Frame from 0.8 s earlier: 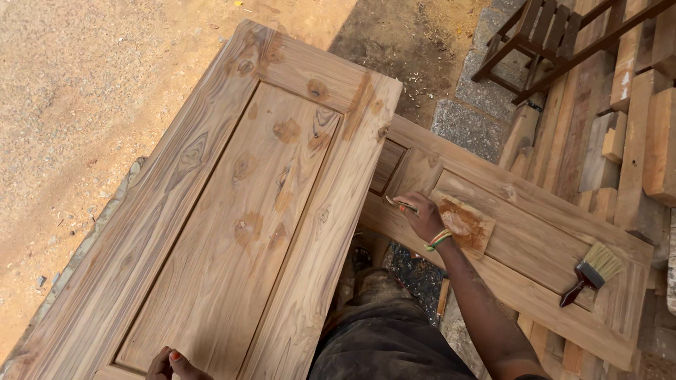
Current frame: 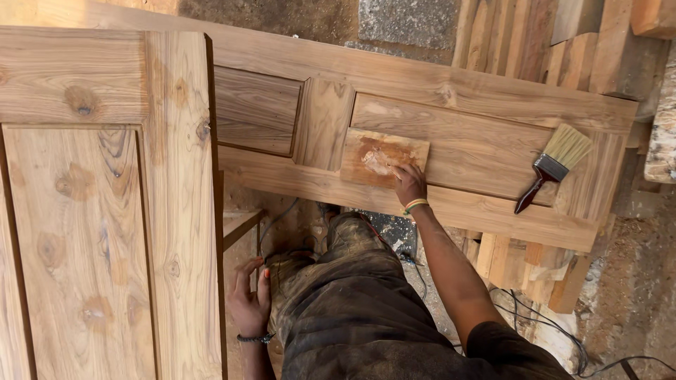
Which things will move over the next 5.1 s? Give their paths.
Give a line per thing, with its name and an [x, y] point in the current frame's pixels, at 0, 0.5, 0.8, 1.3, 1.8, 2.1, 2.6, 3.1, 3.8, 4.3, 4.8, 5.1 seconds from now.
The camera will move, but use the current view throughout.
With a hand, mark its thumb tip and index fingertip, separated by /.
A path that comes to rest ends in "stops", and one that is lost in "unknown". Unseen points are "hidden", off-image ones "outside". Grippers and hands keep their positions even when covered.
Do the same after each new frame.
small flat putty scraper: [395, 169] [377, 144] [336, 166] [289, 173] outside outside outside outside outside outside outside outside
left hand: [260, 270]/[256, 262] [272, 285]/[265, 282] [239, 314]/[230, 315] outside outside outside outside outside outside outside outside outside
right hand: [395, 175]/[391, 166] [366, 146]/[364, 140] [326, 166]/[322, 159] [275, 174]/[276, 157] outside outside outside outside outside outside outside outside

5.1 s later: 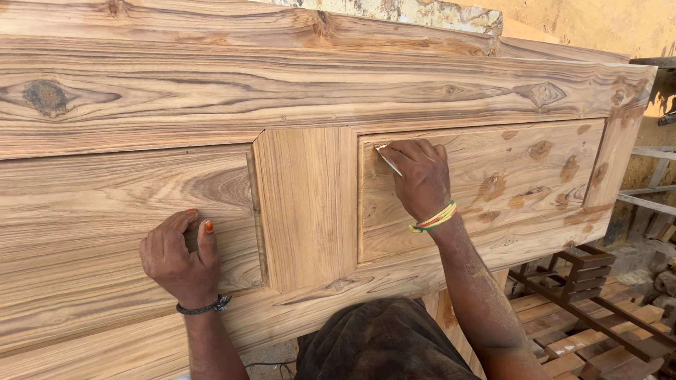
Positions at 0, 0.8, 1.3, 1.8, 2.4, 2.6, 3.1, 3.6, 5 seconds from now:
small flat putty scraper: [388, 159] [489, 292] [497, 368] [485, 348] [429, 277] [401, 226] [352, 225] [387, 198] [358, 229]
left hand: [206, 215]/[192, 215] [226, 167]/[211, 169] [251, 132]/[229, 137] [252, 143]/[230, 147] [211, 204]/[200, 204] [199, 204]/[187, 203] [180, 203]/[171, 202] [191, 199]/[180, 196] [189, 195]/[176, 196]
right hand: [398, 164]/[383, 150] [483, 296]/[486, 279] [489, 366]/[501, 356] [478, 350]/[492, 338] [427, 279]/[434, 262] [399, 234]/[405, 214] [358, 238]/[352, 213] [387, 209]/[389, 193] [364, 241]/[353, 225]

